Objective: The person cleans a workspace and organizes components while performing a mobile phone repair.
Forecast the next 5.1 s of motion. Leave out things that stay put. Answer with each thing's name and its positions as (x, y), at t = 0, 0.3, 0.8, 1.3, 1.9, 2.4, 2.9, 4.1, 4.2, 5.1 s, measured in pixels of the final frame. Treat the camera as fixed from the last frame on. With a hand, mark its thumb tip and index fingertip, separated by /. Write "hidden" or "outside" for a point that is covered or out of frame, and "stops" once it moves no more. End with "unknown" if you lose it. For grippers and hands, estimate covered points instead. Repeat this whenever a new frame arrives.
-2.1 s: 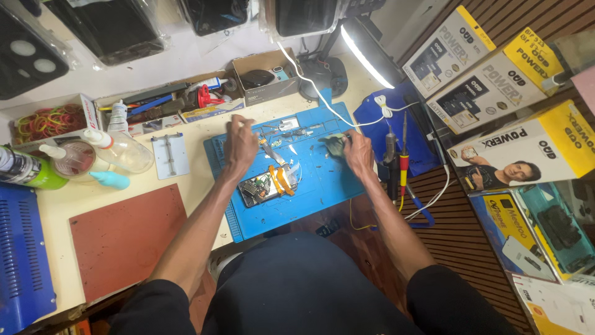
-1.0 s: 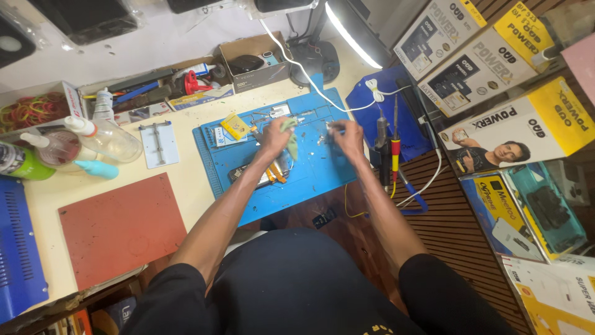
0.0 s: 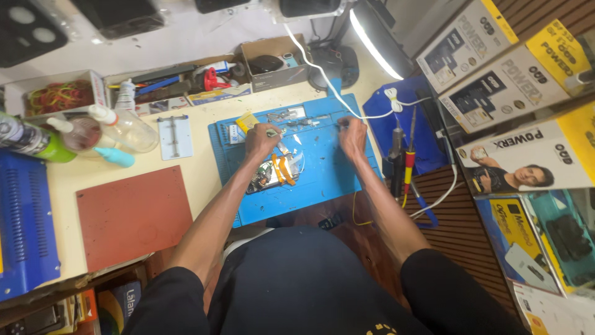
green cleaning cloth: (272, 133) (293, 133) (303, 135) (304, 135) (307, 136) (313, 146) (319, 155) (312, 134) (310, 134) (298, 135)
small white crumpled wad: hidden (344, 129) (344, 129) (341, 128) (339, 159) (350, 174) (353, 240) hidden hidden hidden
left hand: (280, 136)/(279, 133) (299, 138)/(300, 129) (308, 142)/(309, 134) (311, 141)/(312, 134) (313, 144)/(313, 138) (314, 154)/(316, 146) (317, 152)/(317, 153) (316, 138)/(312, 135) (316, 139)/(312, 136) (308, 142)/(309, 135)
right hand: (344, 126)/(341, 120) (360, 145)/(356, 134) (356, 147)/(354, 140) (349, 139)/(345, 129) (345, 162)/(344, 159) (352, 173)/(353, 169) (348, 174)/(347, 166) (338, 126)/(340, 121) (337, 126)/(339, 123) (335, 148)/(336, 145)

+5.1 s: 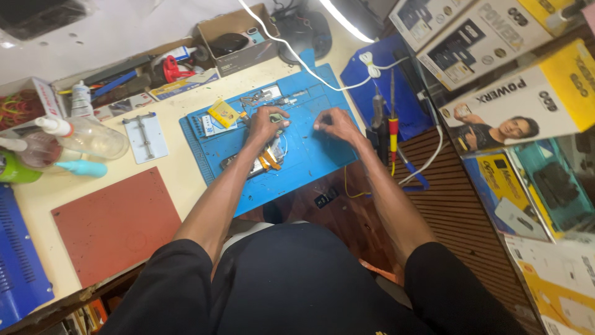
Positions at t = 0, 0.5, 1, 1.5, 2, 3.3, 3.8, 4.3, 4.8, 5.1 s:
green cleaning cloth: (276, 118) (261, 108) (263, 116) (223, 135) (229, 134) (216, 137) (228, 164) (231, 174) (234, 173) hidden
opened phone with orange flex cables: (251, 163) (251, 163) (251, 163) (251, 163) (251, 163) (251, 163) (247, 177) stops
left hand: (289, 125)/(289, 117) (267, 108)/(269, 103) (269, 119)/(269, 113) (231, 134)/(227, 130) (241, 135)/(238, 129) (226, 139)/(225, 136) (240, 171)/(238, 161) (253, 195)/(235, 161) (248, 184)/(236, 158) (254, 203)/(235, 161)
right hand: (317, 128)/(319, 125) (346, 178)/(336, 180) (327, 149)/(325, 143) (278, 124)/(282, 122) (276, 129)/(282, 123) (290, 137)/(291, 126) (258, 175)/(256, 154) (258, 167)/(250, 149) (267, 151)/(258, 144) (262, 154)/(249, 151)

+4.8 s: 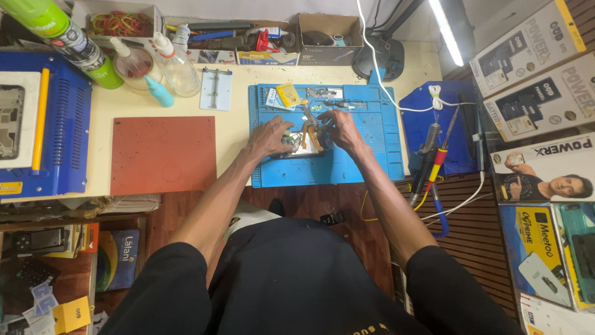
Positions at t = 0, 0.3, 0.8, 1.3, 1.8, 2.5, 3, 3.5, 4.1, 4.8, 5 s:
green cleaning cloth: (286, 138) hidden hidden hidden hidden hidden hidden hidden (222, 153) (283, 154) (270, 155)
opened phone with orange flex cables: (300, 142) (300, 142) (301, 143) (300, 144) (305, 128) (269, 119) (184, 160) (179, 165) stops
left hand: (295, 152)/(293, 126) (296, 169)/(292, 127) (294, 163)/(292, 128) (293, 161)/(282, 139) (296, 152)/(284, 125) (249, 147)/(241, 115) (163, 184)/(155, 159) (162, 193)/(152, 155) (229, 162)/(229, 150) (283, 158)/(287, 150) (272, 161)/(274, 151)
right hand: (325, 128)/(319, 119) (319, 129)/(309, 122) (311, 157)/(311, 126) (309, 160)/(307, 130) (314, 151)/(309, 119) (273, 148)/(270, 110) (183, 185)/(178, 153) (184, 188)/(172, 153) (273, 155)/(272, 148) (315, 168)/(318, 165) (318, 170)/(320, 166)

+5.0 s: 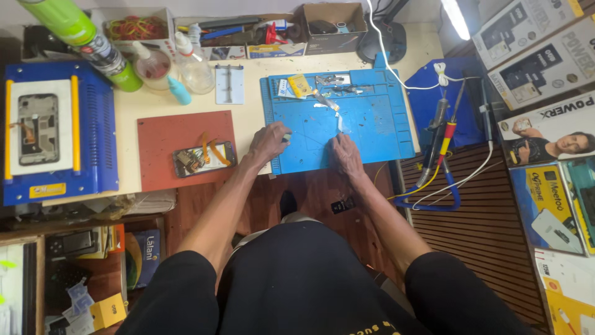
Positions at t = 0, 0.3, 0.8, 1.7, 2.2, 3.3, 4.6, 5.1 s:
green cleaning cloth: (285, 138) (279, 140) (285, 137) (295, 132) hidden (166, 142) (381, 109) (372, 92)
left hand: (288, 143)/(289, 134) (281, 145)/(282, 136) (287, 144)/(299, 134) (294, 134)/(292, 131) (297, 129)/(295, 133) (174, 144)/(164, 138) (342, 105)/(343, 101) (358, 106)/(358, 97)
right hand: (331, 148)/(333, 144) (333, 145)/(332, 141) (327, 148)/(328, 144) (326, 148)/(329, 141) (323, 146)/(328, 138) (208, 151)/(205, 148) (384, 117)/(381, 111) (378, 97)/(380, 94)

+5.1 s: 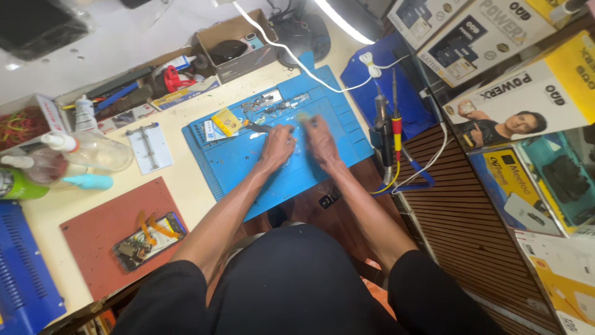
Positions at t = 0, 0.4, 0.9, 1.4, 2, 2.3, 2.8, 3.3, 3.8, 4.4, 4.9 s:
green cleaning cloth: (304, 119) (320, 103) (323, 96) (326, 103) (298, 111) (314, 93) (316, 96) (322, 99) (309, 97) (302, 99) (308, 136)
left hand: (295, 139)/(292, 128) (293, 134)/(291, 124) (292, 132)/(288, 117) (284, 130)/(280, 114) (279, 137)/(275, 119) (277, 137)/(274, 117) (271, 138)/(271, 120) (272, 140)/(271, 121) (269, 149)/(267, 126) stops
right hand: (312, 123)/(313, 118) (320, 110)/(321, 101) (320, 112)/(320, 98) (324, 100)/(325, 98) (301, 103)/(303, 101) (313, 92)/(314, 90) (314, 96)/(313, 99) (320, 94)/(321, 96) (305, 93)/(311, 89) (299, 96)/(300, 98) (313, 143)/(304, 129)

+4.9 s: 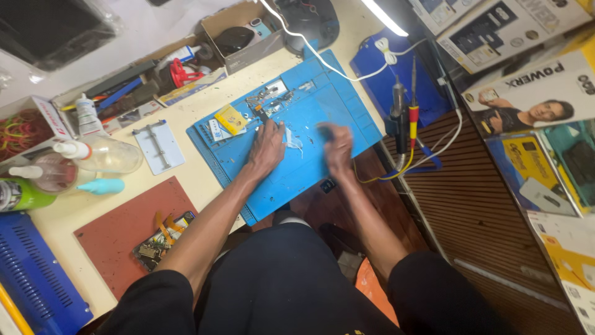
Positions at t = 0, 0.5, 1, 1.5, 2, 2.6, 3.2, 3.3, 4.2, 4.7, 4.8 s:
green cleaning cloth: (325, 132) (309, 159) (322, 158) (351, 158) hidden hidden hidden hidden hidden outside outside
blue silicone repair mat: (286, 136) (286, 136) (286, 136) (286, 145) (287, 137) (285, 149) (296, 167) (297, 172) (258, 230) outside outside
small yellow box: (231, 119) (231, 119) (231, 119) (231, 119) (231, 119) (232, 123) (249, 140) (252, 147) (192, 221) outside outside
left hand: (284, 144)/(281, 123) (285, 155)/(286, 138) (278, 164)/(277, 159) (255, 165)/(259, 154) (234, 166)/(195, 163) (218, 166)/(200, 156) (219, 190)/(206, 176) (219, 198)/(207, 185) (155, 333)/(131, 332) outside outside
right hand: (330, 139)/(321, 125) (320, 165)/(314, 152) (329, 155)/(327, 149) (348, 155)/(345, 152) (353, 122)/(363, 100) (352, 122)/(350, 104) (364, 157)/(365, 140) (366, 164)/(366, 148) (344, 214)/(338, 193) outside outside

